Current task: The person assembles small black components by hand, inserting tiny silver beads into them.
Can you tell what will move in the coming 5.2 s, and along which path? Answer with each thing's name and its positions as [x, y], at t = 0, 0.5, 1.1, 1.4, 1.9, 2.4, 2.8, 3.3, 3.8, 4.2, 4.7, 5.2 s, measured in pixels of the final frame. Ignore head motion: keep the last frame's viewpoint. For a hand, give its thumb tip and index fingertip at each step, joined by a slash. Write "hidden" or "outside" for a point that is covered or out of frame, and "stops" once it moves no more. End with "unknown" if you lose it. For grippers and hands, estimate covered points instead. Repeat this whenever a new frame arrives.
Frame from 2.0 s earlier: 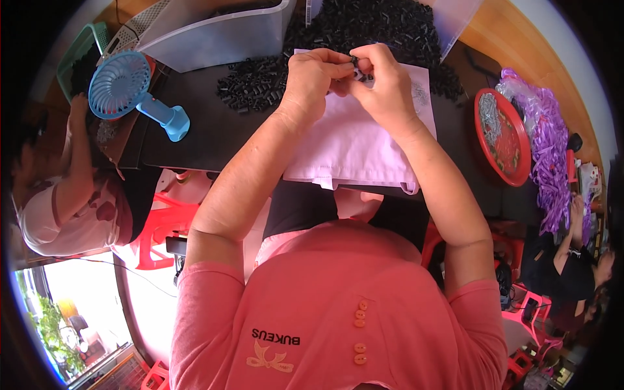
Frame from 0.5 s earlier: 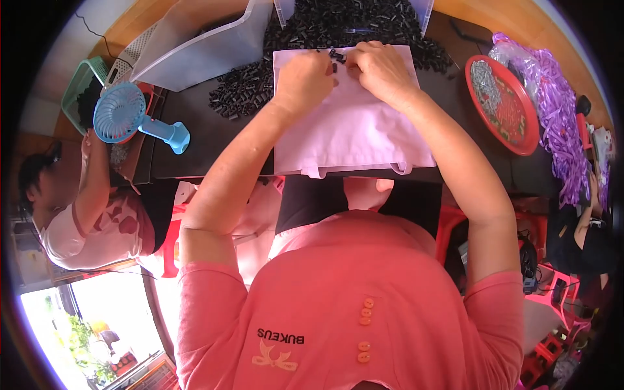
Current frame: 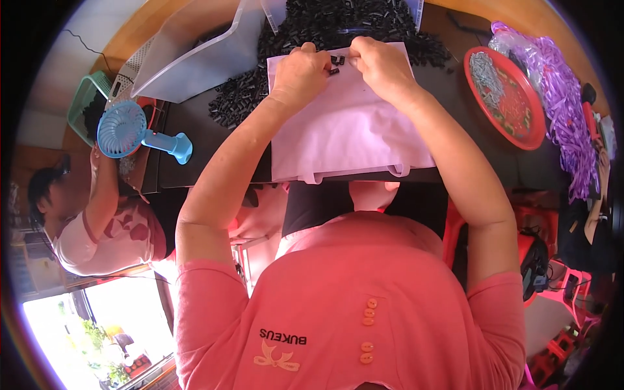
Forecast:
small black plastic component: hidden [342, 59] [345, 63] [348, 66] [340, 55] [348, 57] [343, 51] [320, 38] [314, 34] [332, 45] stops
tiny silver bead: hidden [353, 56] [350, 60] [347, 57] [341, 52] hidden hidden hidden hidden hidden hidden hidden
left hand: [326, 72]/[326, 67] [341, 76]/[338, 67] [347, 70]/[342, 61] [348, 72]/[348, 63] [333, 52]/[335, 49] [343, 59]/[346, 57] [335, 50]/[343, 53] [313, 36]/[321, 39] [309, 34]/[314, 33] [329, 48]/[331, 47] [333, 49]/[336, 50] [334, 51]/[337, 49]
right hand: [357, 60]/[357, 57] [357, 51]/[357, 55] [356, 57]/[352, 55] [353, 59]/[348, 56] [349, 53]/[347, 48] [349, 52]/[350, 46] [346, 53]/[342, 44] [347, 52]/[342, 45] [346, 58]/[343, 55] [342, 41]/[336, 38] stops

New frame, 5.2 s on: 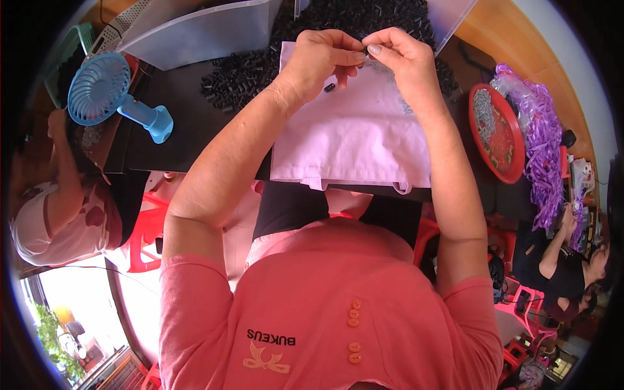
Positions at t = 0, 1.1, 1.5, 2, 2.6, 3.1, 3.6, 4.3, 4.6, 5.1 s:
left hand: [362, 55]/[362, 53] [362, 58]/[361, 58] [361, 56]/[359, 55] [360, 53]/[360, 52] [358, 54]/[358, 54] [356, 51]/[359, 51] [367, 51]/[370, 58] [330, 29]/[329, 21] [352, 66]/[354, 61] [341, 68]/[348, 63]
right hand: [373, 48]/[369, 45] [371, 52]/[368, 47] [373, 48]/[370, 45] [373, 46]/[371, 40] [366, 50]/[365, 46] [359, 59]/[363, 44] [365, 58]/[380, 52] [394, 61]/[386, 57] [393, 61]/[388, 58] [383, 61]/[383, 59]

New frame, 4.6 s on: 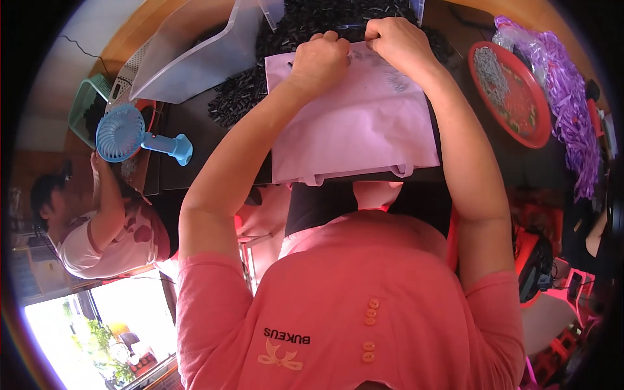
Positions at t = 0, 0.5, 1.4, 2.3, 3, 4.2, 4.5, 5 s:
left hand: [341, 59]/[342, 54] [329, 65]/[334, 57] [335, 46]/[339, 49] [318, 84]/[315, 75] [330, 56]/[333, 53] [322, 54]/[324, 50] [312, 47]/[316, 45] [325, 54]/[326, 50]
right hand: [375, 43]/[372, 41] [364, 46]/[365, 44] [349, 43]/[347, 44] [346, 43]/[347, 43] [341, 46]/[339, 47] [333, 47]/[330, 45] [331, 49]/[329, 48] [336, 43]/[331, 42]

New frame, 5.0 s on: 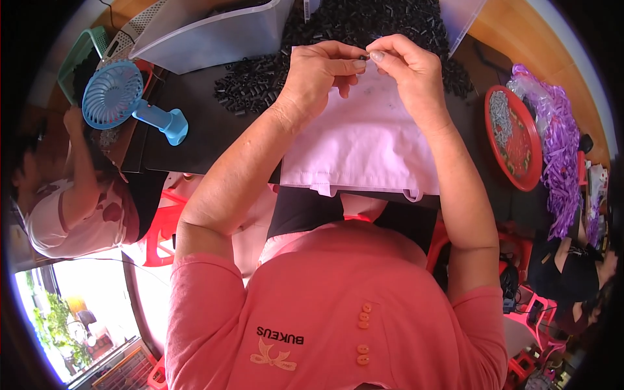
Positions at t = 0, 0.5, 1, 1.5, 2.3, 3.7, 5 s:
small black plastic component: [364, 58] [366, 61] [367, 59] [368, 61] [357, 53] [333, 26] [330, 31]
left hand: [362, 61]/[363, 58] [363, 64]/[363, 61] [363, 63]/[365, 58] [367, 69]/[367, 63] [358, 54]/[356, 51] [323, 27]/[332, 27] [322, 35]/[331, 35]
right hand: [377, 55]/[373, 52] [378, 57]/[375, 54] [380, 57]/[378, 53] [380, 53]/[377, 51] [373, 55]/[372, 54] [363, 79]/[358, 70] [349, 69]/[344, 66]

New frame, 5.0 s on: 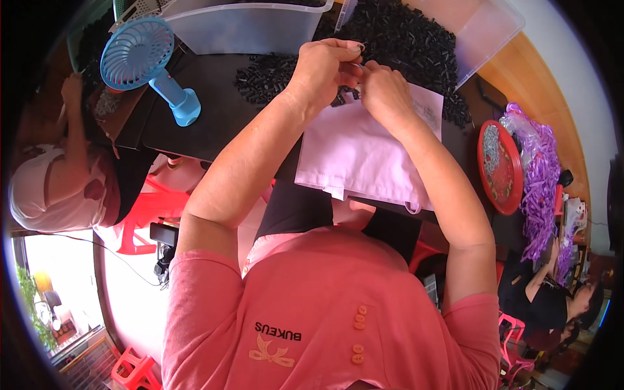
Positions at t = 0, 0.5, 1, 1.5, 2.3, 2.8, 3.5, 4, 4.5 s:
small black plastic component: [362, 47] [378, 69] [378, 72] [383, 71] [379, 79] [378, 75] [378, 77] [378, 71] [389, 73]
left hand: [354, 49]/[361, 50] [373, 66]/[376, 68] [374, 72]/[376, 73] [380, 75]/[381, 75] [377, 81]/[378, 81] [375, 78]/[373, 77] [376, 82]/[376, 80] [371, 72]/[374, 74] [381, 66]/[386, 81]
right hand: [365, 85]/[361, 81] [383, 73]/[383, 68] [392, 70]/[389, 63] [389, 69]/[387, 64] [386, 78]/[386, 76] [383, 73]/[380, 69] [385, 77]/[384, 74] [373, 85]/[381, 67] [382, 85]/[395, 79]

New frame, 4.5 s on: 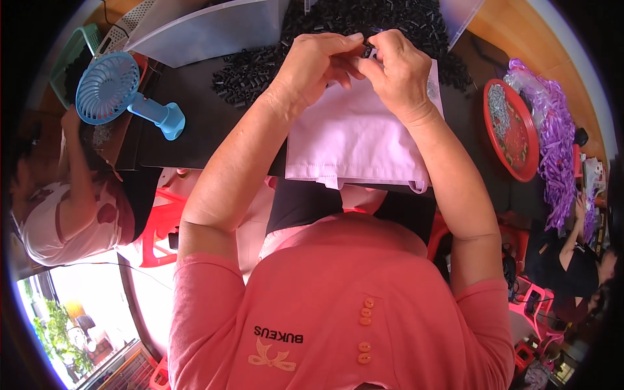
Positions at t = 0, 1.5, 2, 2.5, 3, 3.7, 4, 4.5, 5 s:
small black plastic component: hidden hidden hidden [353, 48] [363, 51] [372, 49] [354, 26] [337, 7] [330, 7]
tiny silver bead: hidden [395, 35] [374, 55] [388, 45] [383, 47] hidden hidden hidden hidden
left hand: [355, 38]/[365, 52] [371, 62]/[368, 61] [364, 48]/[372, 57] [350, 50]/[351, 48] [355, 60]/[358, 54] [366, 48]/[370, 49] [348, 26]/[352, 29] [324, 6]/[332, 8] [320, 5]/[326, 11]
right hand: [363, 58]/[374, 49] [402, 37]/[406, 38] [379, 54]/[378, 55] [391, 45]/[393, 49] [387, 47]/[384, 47] [378, 46]/[377, 43] [373, 51]/[369, 44] [368, 53]/[359, 46] [331, 50]/[334, 50]

